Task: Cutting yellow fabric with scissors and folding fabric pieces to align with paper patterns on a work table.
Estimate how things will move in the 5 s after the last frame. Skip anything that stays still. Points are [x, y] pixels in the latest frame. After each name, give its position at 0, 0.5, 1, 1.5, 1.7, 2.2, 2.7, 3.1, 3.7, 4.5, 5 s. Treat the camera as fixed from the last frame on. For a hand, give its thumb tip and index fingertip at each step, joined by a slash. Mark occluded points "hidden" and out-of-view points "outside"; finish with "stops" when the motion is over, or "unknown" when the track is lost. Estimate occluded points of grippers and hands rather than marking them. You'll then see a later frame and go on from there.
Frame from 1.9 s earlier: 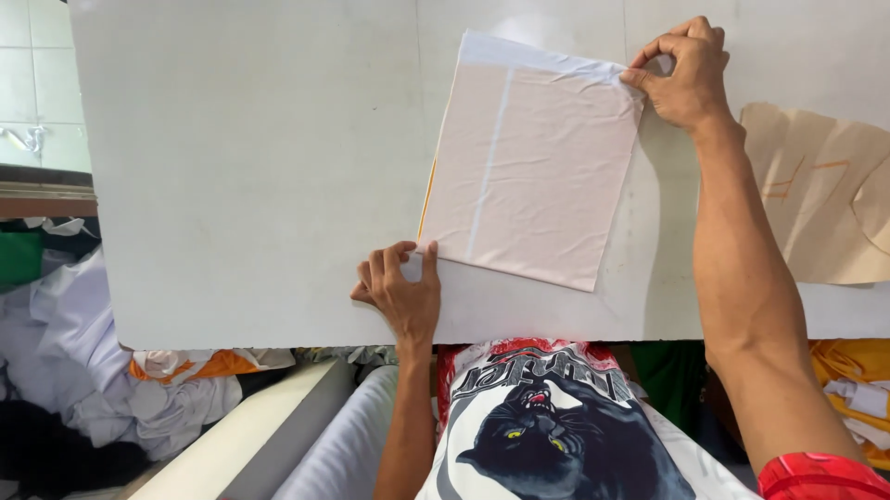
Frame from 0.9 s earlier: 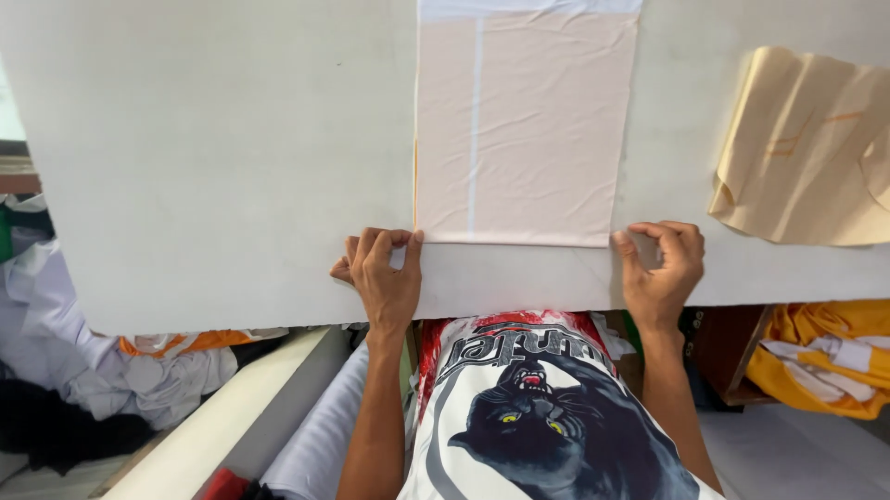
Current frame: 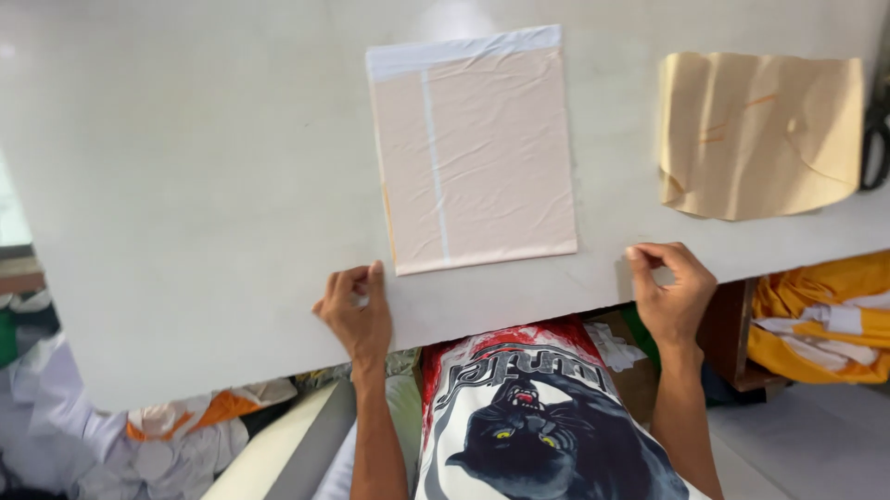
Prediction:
folded pale fabric with white stripe and yellow edge: [474, 150] [474, 150] [476, 147] [468, 147] [468, 146] [467, 134] [472, 131] [476, 148] stops
left hand: [379, 263]/[376, 275] [390, 224]/[381, 232] [365, 100]/[367, 96] [382, 55]/[382, 47] [386, 66]/[385, 54] [379, 54]/[378, 37] [368, 38]/[369, 32] [334, 112]/[337, 112] [405, 260]/[389, 273] [517, 251]/[505, 252] [691, 145]/[672, 122]
right hand: [631, 245]/[635, 250] [861, 235]/[852, 247] [515, 39]/[511, 32] [483, 34]/[492, 34] [490, 38]/[495, 29] [488, 25]/[496, 9] [534, 16]/[541, 14] [583, 94]/[583, 85] [572, 226]/[592, 228] outside [788, 124]/[824, 127]

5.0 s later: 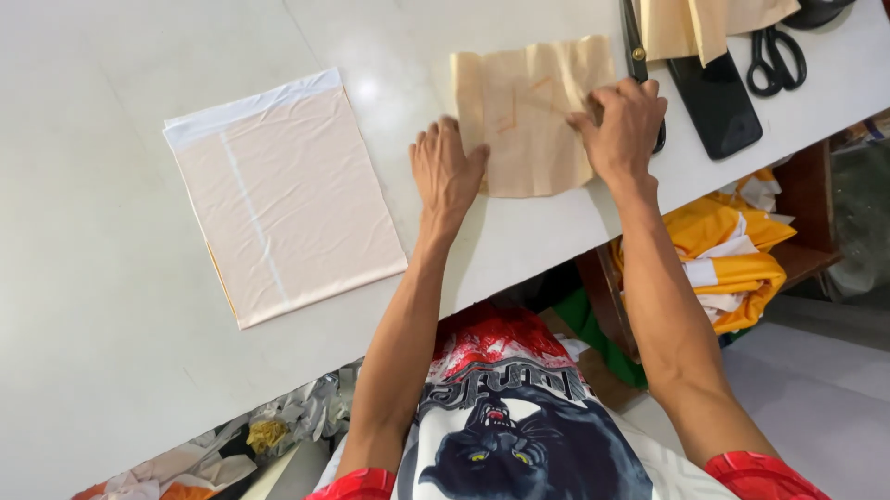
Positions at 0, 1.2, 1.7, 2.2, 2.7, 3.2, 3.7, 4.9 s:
brown paper sleeve pattern: [535, 119] [570, 231] [526, 210] [498, 195] [531, 173] [523, 171] [523, 203] [533, 235]
left hand: [479, 152]/[457, 135] [391, 180]/[391, 168] [355, 136]/[343, 129] [278, 99]/[271, 111] [466, 59]/[456, 28] [511, 172]/[523, 136] [484, 230]/[454, 169] [503, 239]/[500, 187]
right hand: [567, 115]/[595, 112] [744, 262]/[784, 257] [679, 252]/[707, 244] [699, 244]/[684, 244] [618, 286]/[620, 257] [565, 192]/[572, 194] [515, 152]/[510, 121] [551, 209]/[534, 181]

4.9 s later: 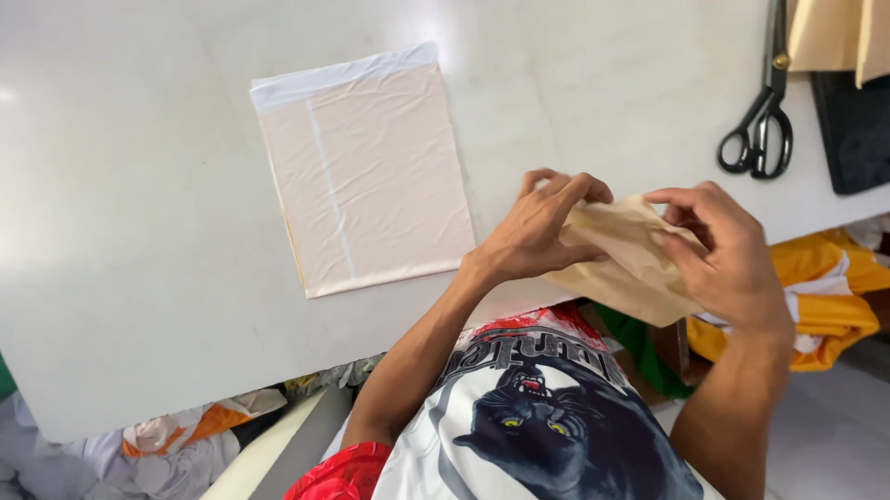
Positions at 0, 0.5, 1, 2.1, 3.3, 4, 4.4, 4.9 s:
brown paper sleeve pattern: [629, 257] [541, 266] [500, 287] [473, 279] [300, 186] [384, 190] [379, 194] [365, 212]
left hand: [598, 259]/[606, 203] [499, 287]/[499, 244] [417, 275]/[399, 291] [317, 258]/[318, 256] [283, 306]/[266, 303] [418, 292]/[414, 276] [336, 243]/[324, 256] [326, 269]/[317, 282]
right hand: [657, 234]/[645, 201] [581, 265]/[603, 253] [555, 254]/[565, 240] [594, 243]/[610, 223] [393, 128]/[398, 112] [371, 110]/[361, 95] [357, 116]/[348, 108] [337, 139]/[328, 128]

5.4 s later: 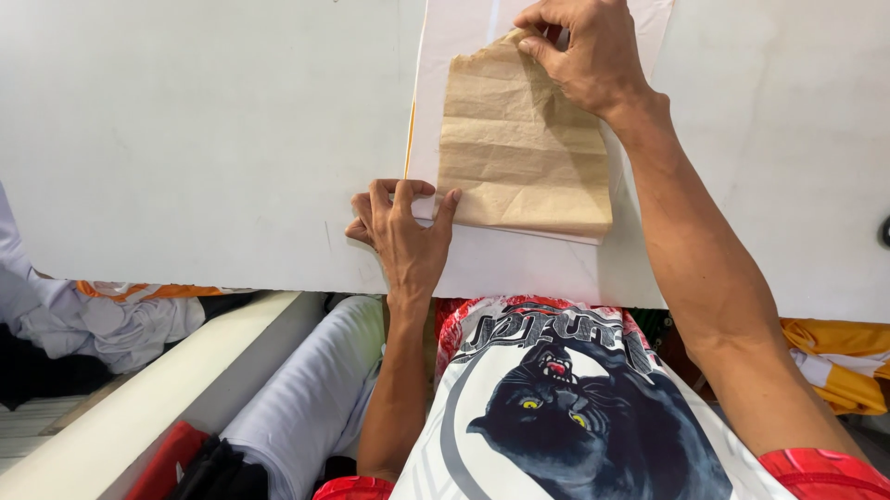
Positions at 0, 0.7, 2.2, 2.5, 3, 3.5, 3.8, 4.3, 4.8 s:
brown paper sleeve pattern: [524, 143] [536, 143] [495, 147] stops
left hand: [457, 193]/[433, 196] [460, 191]/[441, 199] [432, 206]/[418, 219] [428, 205]/[415, 217] [422, 200]/[406, 220] stops
right hand: [519, 41]/[515, 28] [541, 40]/[536, 19] [512, 40]/[509, 26] stops

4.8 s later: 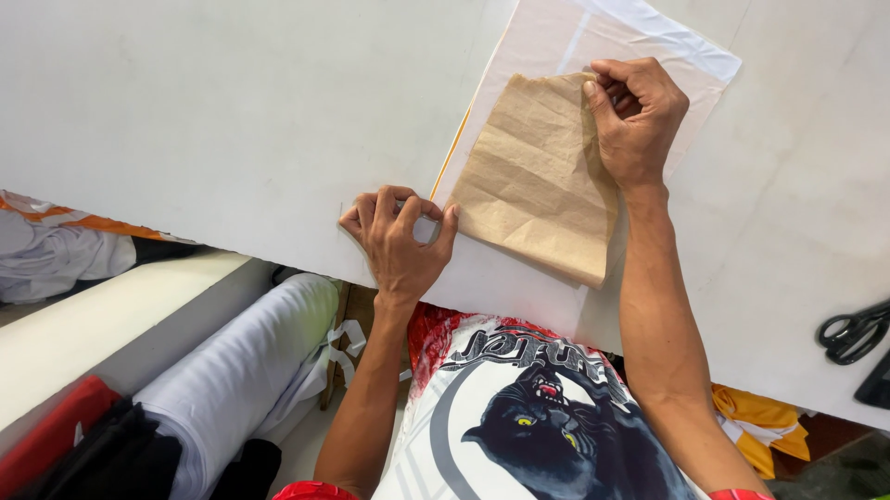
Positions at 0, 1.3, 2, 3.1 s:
left hand: [454, 204]/[435, 221] [450, 204]/[433, 221] [432, 202]/[419, 217] [431, 196]/[420, 214]
right hand: [589, 77]/[592, 66] [589, 83]/[592, 67] [574, 78]/[576, 71] [570, 75]/[575, 66]

